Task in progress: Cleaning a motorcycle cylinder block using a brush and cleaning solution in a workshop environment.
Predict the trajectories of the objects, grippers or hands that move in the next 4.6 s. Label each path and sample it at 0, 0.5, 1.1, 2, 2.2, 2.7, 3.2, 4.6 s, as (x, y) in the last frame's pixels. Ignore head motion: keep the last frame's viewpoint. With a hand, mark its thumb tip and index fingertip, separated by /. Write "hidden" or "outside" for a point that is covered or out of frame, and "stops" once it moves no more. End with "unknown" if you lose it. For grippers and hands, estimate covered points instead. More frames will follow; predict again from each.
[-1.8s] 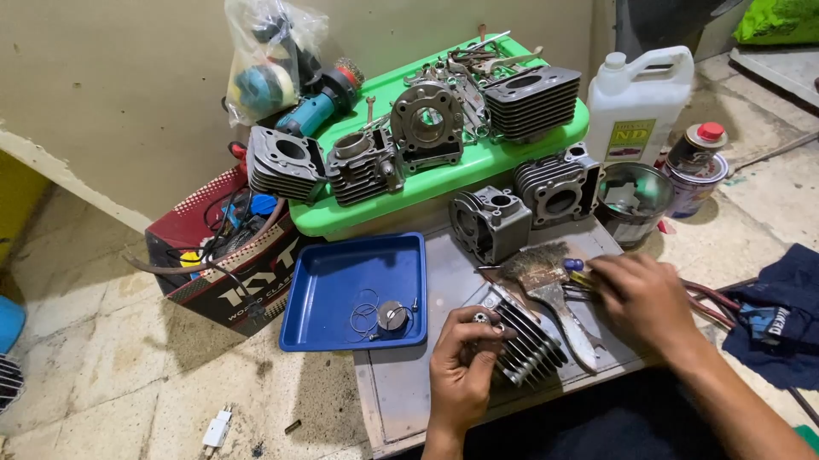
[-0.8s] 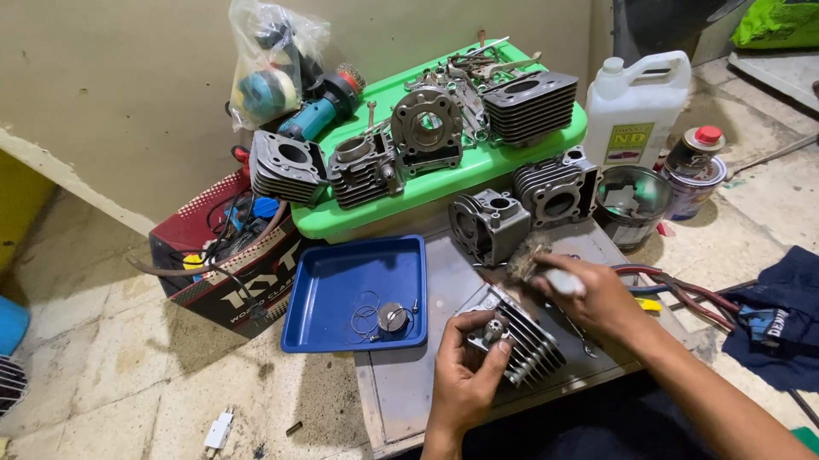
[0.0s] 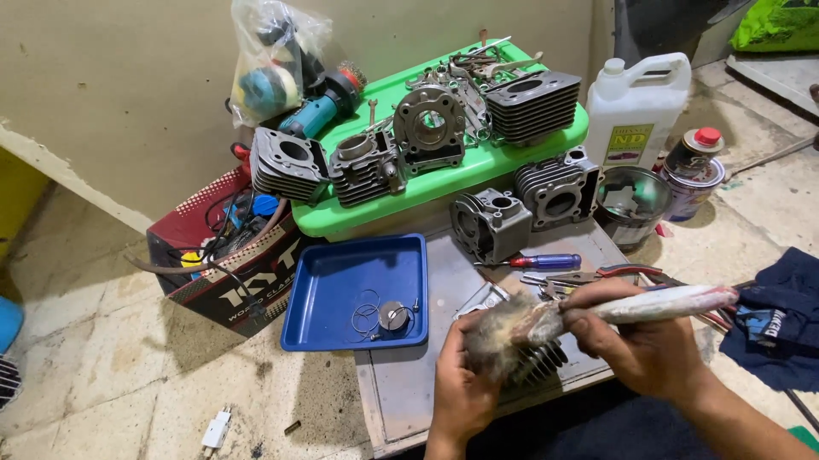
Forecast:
worn paintbrush with white handle: (582, 314) (596, 261) (590, 258) (608, 261) (611, 266) (613, 259) (613, 259) (613, 236)
finned silver cylinder block: (525, 345) (514, 341) (517, 335) (509, 344) (501, 352) (509, 344) (509, 340) (500, 339)
small metal chain tensioner with bolts: (485, 327) (468, 320) (506, 370) (484, 384) (485, 380) (487, 373) (489, 365) (500, 369)
wooden-handled screwdriver with red shaft: (515, 301) (515, 301) (515, 301) (515, 301) (515, 301) (514, 296) (561, 322) (529, 362)
left hand: (519, 354)/(497, 320) (478, 332)/(463, 306) (547, 383)/(524, 340) (516, 406)/(484, 366) (512, 417)/(469, 380) (526, 391)/(501, 348) (532, 361)/(515, 336) (536, 355)/(532, 362)
right hand: (579, 319)/(572, 303) (610, 294)/(594, 243) (627, 295)/(600, 251) (639, 279)/(636, 254) (594, 300)/(593, 277) (534, 313)/(545, 301) (595, 355)/(584, 340) (604, 248)/(609, 227)

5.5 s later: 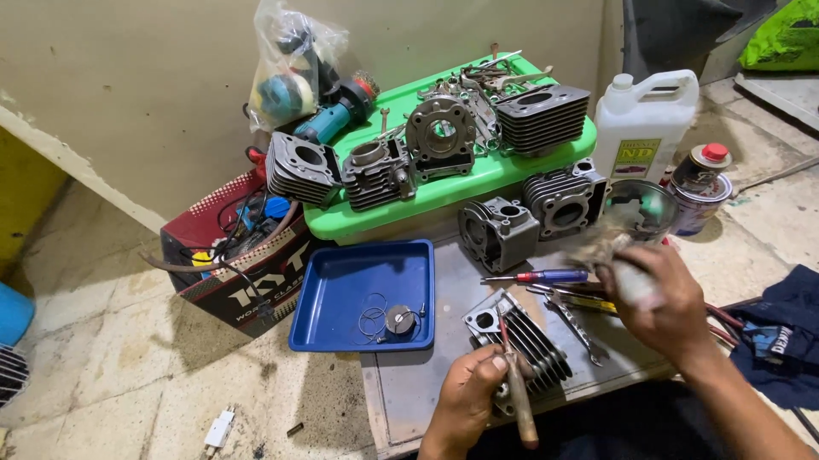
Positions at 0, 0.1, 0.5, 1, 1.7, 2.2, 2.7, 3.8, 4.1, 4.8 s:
worn paintbrush with white handle: (617, 258) (613, 272) (608, 291) stops
small metal chain tensioner with bolts: (503, 390) (506, 387) (511, 366) (509, 361) (511, 333) (493, 320) (496, 319) (504, 311) stops
wooden-handled screwdriver with red shaft: (517, 383) (519, 375) (514, 345) (505, 341) (537, 332) (572, 357) (573, 362) (566, 344) (573, 347) (557, 343)
left hand: (499, 354)/(529, 370) (501, 348)/(529, 364) (494, 341)/(520, 333) (496, 344)/(515, 333) (498, 345)/(506, 311) (487, 333)/(479, 299) (484, 334)/(481, 300) (510, 319)/(497, 313) (518, 324)/(499, 310) (520, 323)/(497, 315)
right hand: (603, 280)/(621, 251) (611, 303)/(616, 267) (614, 318)/(607, 278) (527, 385)/(519, 333) (537, 366)/(536, 339) (592, 388)/(590, 351) (592, 391)/(591, 357) (573, 363)/(568, 326) (574, 367)/(564, 336) (564, 359)/(563, 328)

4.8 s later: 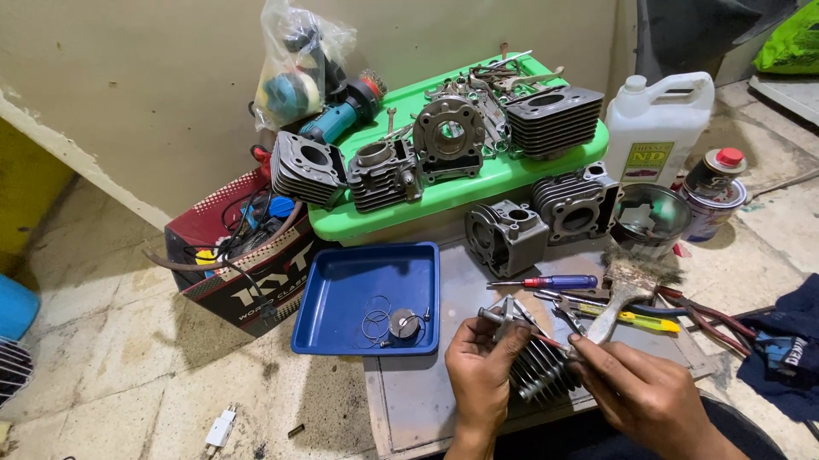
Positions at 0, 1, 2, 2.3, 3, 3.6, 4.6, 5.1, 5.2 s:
small metal chain tensioner with bolts: (509, 317) (510, 317) (515, 318) (514, 331) (511, 335) (515, 324) stops
wooden-handled screwdriver with red shaft: (568, 353) (571, 352) (571, 359) (569, 366) (563, 373) (567, 366) (569, 371) (566, 371) (572, 383)
left hand: (528, 330)/(505, 321) (524, 330)/(505, 318) (530, 333)/(514, 325) (527, 338)/(517, 310) (520, 326)/(530, 321) (518, 324)/(529, 302) stops
right hand: (574, 368)/(574, 337) (581, 372)/(579, 340) (576, 377)/(577, 349) (570, 382)/(572, 355) (570, 388)/(553, 366) (569, 389)/(565, 352) (574, 381)/(554, 384) (568, 389)/(558, 366) (574, 371)/(580, 416)

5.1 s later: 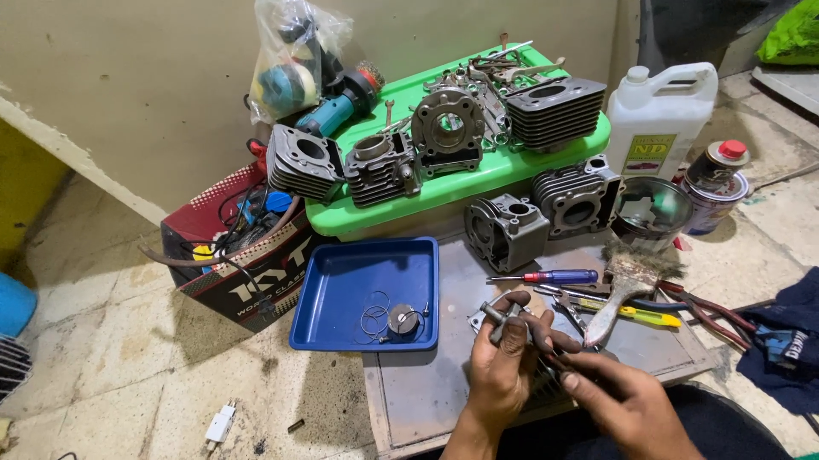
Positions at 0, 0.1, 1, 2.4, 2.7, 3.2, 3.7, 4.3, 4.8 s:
wooden-handled screwdriver with red shaft: (567, 368) (573, 379) (582, 357) (578, 352) (575, 353) (582, 358) (570, 352) (572, 356) (570, 359)
left hand: (521, 326)/(528, 298) (529, 326)/(533, 301) (504, 319)/(526, 295) (528, 328)/(529, 305) (527, 325)/(529, 305) (532, 327)/(497, 280) (524, 323)/(504, 287) (516, 318)/(504, 289) (519, 318)/(506, 288)
right hand: (569, 386)/(558, 362) (575, 368)/(581, 413) (584, 377)/(591, 347) (580, 372)/(586, 354) (581, 368)/(576, 352) (585, 370)/(570, 358) (580, 373)/(578, 342) (577, 379)/(574, 344) (577, 374)/(583, 352)

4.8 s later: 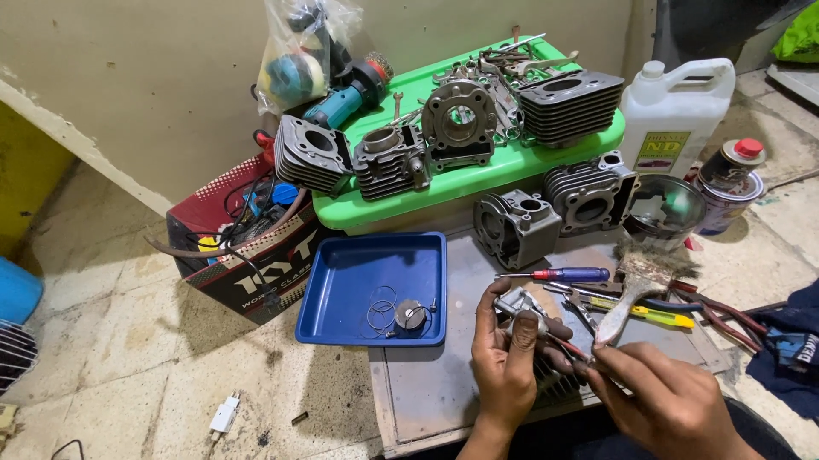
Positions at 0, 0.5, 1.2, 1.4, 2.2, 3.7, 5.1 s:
small metal chain tensioner with bolts: (522, 308) (523, 307) (521, 307) (522, 309) (523, 311) (523, 310) (462, 317)
wooden-handled screwdriver with red shaft: (582, 358) (595, 367) (579, 353) (576, 357) (576, 359) (575, 359) (617, 356)
left hand: (531, 315)/(517, 284) (533, 317)/(521, 286) (533, 315)/(523, 290) (531, 318)/(523, 290) (532, 319)/(527, 288) (525, 315)/(523, 288) (459, 317)/(440, 277)
right hand: (589, 372)/(596, 350) (583, 390)/(594, 357) (592, 373)/(593, 346) (588, 378)/(587, 355) (583, 362)/(572, 386) (583, 387)/(585, 356) (636, 361)/(617, 339)

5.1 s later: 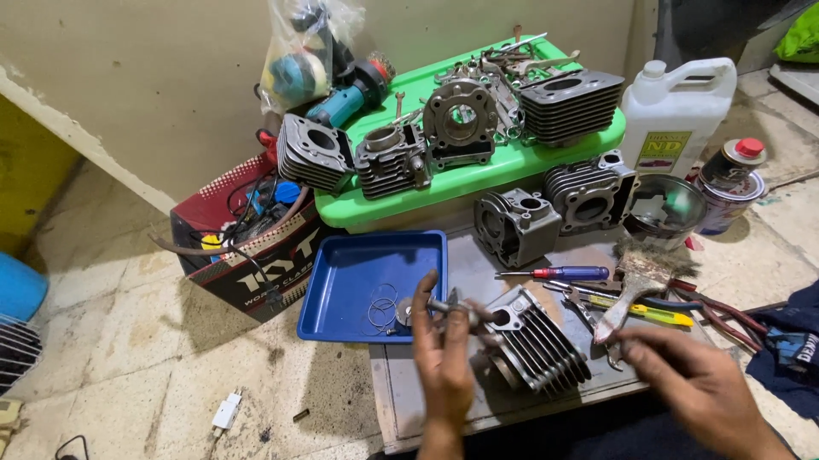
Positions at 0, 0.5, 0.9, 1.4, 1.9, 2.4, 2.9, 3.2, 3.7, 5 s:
worn paintbrush with white handle: (633, 287) (633, 287) (633, 287) (638, 281) (627, 279) (565, 280) (574, 250) (571, 250) (635, 265) (643, 257)
finned silver cylinder block: (535, 342) (535, 342) (535, 342) (535, 342) (541, 348) (546, 351) (538, 345) (537, 344) (541, 342) (580, 359)
small metal chain tensioner with bolts: (461, 313) (466, 373) (468, 368) hidden hidden hidden hidden hidden hidden (468, 373)
wooden-handled screwdriver with red shaft: (614, 351) (583, 299) (575, 315) (575, 315) (575, 315) hidden hidden hidden hidden hidden
left hand: (458, 313)/(439, 273) (477, 386)/(456, 370) (477, 386)/(458, 349) (504, 396)/(467, 328) (572, 409)/(470, 298) (571, 399)/(488, 286) (562, 403)/(468, 297) (567, 399)/(468, 298) (570, 398)/(474, 293) (584, 417)/(535, 326)
right hand: (634, 357)/(616, 335) (597, 317)/(597, 285) (606, 322)/(592, 288) (639, 314)/(612, 284) (628, 300)/(621, 281) (536, 318)/(524, 279) (544, 280)/(544, 242) (545, 280)/(541, 248) (623, 274)/(631, 283) (590, 317)/(581, 297)

